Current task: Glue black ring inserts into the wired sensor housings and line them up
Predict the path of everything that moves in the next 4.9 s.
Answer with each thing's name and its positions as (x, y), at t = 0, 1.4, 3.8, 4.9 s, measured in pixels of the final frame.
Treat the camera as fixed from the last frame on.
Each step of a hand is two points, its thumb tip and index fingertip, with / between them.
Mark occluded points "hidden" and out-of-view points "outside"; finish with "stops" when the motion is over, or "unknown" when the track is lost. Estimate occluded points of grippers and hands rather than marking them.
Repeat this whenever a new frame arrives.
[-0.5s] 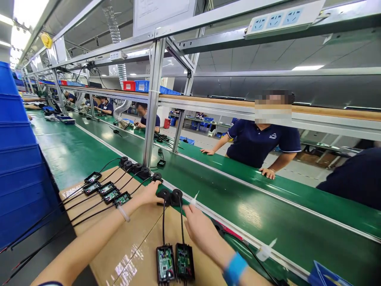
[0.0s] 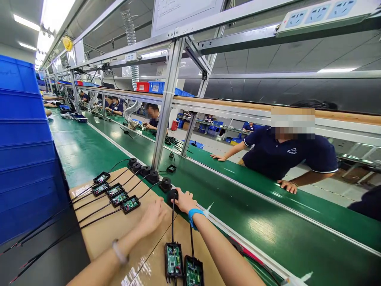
black wired sensor housing: (173, 196) (170, 185) stops
black wired sensor housing: (240, 257) (240, 257) hidden outside
left hand: (168, 213)/(166, 202) outside outside outside
right hand: (174, 200)/(179, 193) (167, 249)/(167, 227) unknown

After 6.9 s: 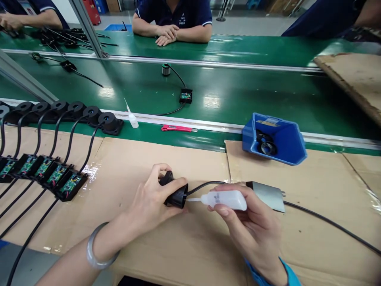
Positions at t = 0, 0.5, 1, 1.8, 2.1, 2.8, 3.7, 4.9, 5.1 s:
black wired sensor housing: (174, 191) (176, 192) (176, 192) (190, 207) (189, 207) (183, 197) (176, 184) (179, 191) (179, 188)
small white glue bottle: (223, 200) (219, 203) (226, 207) (226, 223) (225, 227) (276, 200) (207, 124) (209, 128) (209, 128)
left hand: (181, 205)/(185, 183) (184, 203)/(187, 183) (185, 203)/(186, 183) (207, 235)/(192, 197) (208, 237)/(191, 197) (203, 220)/(184, 187) (179, 196)/(183, 175) (179, 168)/(184, 153) (180, 176)/(182, 159)
right hand: (216, 202)/(214, 192) (211, 206)/(213, 196) (218, 210)/(218, 200) (217, 224)/(219, 208) (217, 228)/(217, 213) (271, 201)/(271, 188) (205, 124)/(208, 121) (184, 194)/(192, 171) (186, 199)/(198, 185)

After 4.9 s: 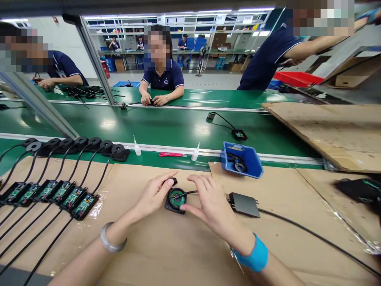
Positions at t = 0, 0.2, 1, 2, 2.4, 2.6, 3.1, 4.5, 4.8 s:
black ring insert: (171, 182) (169, 187) (178, 198) (179, 198) (179, 202) (177, 200) (179, 195) (177, 199) (176, 199)
left hand: (175, 180)/(179, 172) (177, 188)/(178, 178) (186, 211)/(183, 201) (187, 210)/(186, 204) (194, 228)/(185, 211) (181, 220)/(185, 207) (188, 190)/(190, 192) (183, 192)/(188, 196) (180, 207)/(188, 193)
right hand: (180, 201)/(185, 184) (183, 207)/(191, 196) (190, 205)/(192, 202) (197, 206)/(192, 200) (202, 209)/(191, 204) (196, 213)/(185, 212) (186, 211)/(179, 210) (181, 211)/(176, 210) (182, 212)/(177, 211)

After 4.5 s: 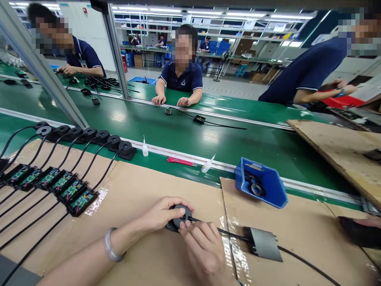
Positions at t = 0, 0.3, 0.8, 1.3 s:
left hand: (189, 209)/(193, 212) (184, 227)/(195, 210) (184, 203)/(188, 205) (186, 215)/(192, 211)
right hand: (185, 230)/(179, 228) (186, 233)/(180, 229) (188, 229)/(179, 227) (188, 239)/(179, 225)

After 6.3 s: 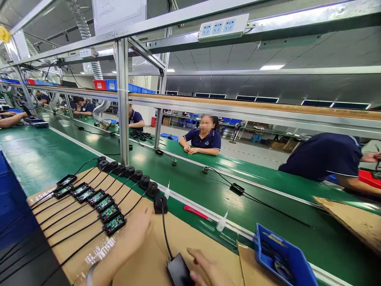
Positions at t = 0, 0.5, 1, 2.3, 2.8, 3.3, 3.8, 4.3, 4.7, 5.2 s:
black wired sensor housing: (160, 205) (160, 206) (155, 204) hidden (152, 176) hidden hidden hidden hidden hidden
black wired sensor housing: hidden hidden hidden outside outside (200, 256) (188, 262) (191, 251) (193, 258) (195, 261)
small white glue bottle: (222, 223) (222, 223) (222, 223) (222, 223) (222, 223) (222, 223) (223, 221) (234, 254) (245, 272) (236, 272)
right hand: (190, 260)/(181, 244) (160, 208)/(162, 203) (156, 205)/(162, 203) outside outside outside (221, 225)/(223, 216) (238, 249)/(234, 249) (245, 256)/(239, 258) (229, 263)/(229, 258)

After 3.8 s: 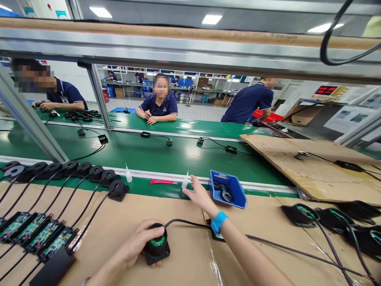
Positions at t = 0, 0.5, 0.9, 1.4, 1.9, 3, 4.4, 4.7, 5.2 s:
black wired sensor housing: (157, 243) (159, 228) (161, 234) (163, 236) (164, 238) (177, 244) (167, 234) stops
small white glue bottle: (185, 183) (195, 210) (204, 220) (197, 227) (194, 234) (198, 244) (193, 181) (186, 181) (186, 182)
left hand: (166, 226)/(163, 234) (166, 242)/(162, 218) (168, 247)/(166, 221) (169, 251)/(168, 222) (168, 252)/(170, 223) (187, 265)/(177, 239) (169, 245)/(168, 223) (168, 244)/(170, 224) (169, 244)/(165, 212)
right hand: (183, 188)/(185, 178) (197, 208)/(195, 207) (204, 211)/(199, 211) (191, 226)/(191, 220) (188, 231)/(187, 225) (191, 243)/(190, 230) (189, 183)/(192, 180) (182, 180)/(184, 179) (213, 182)/(215, 182)

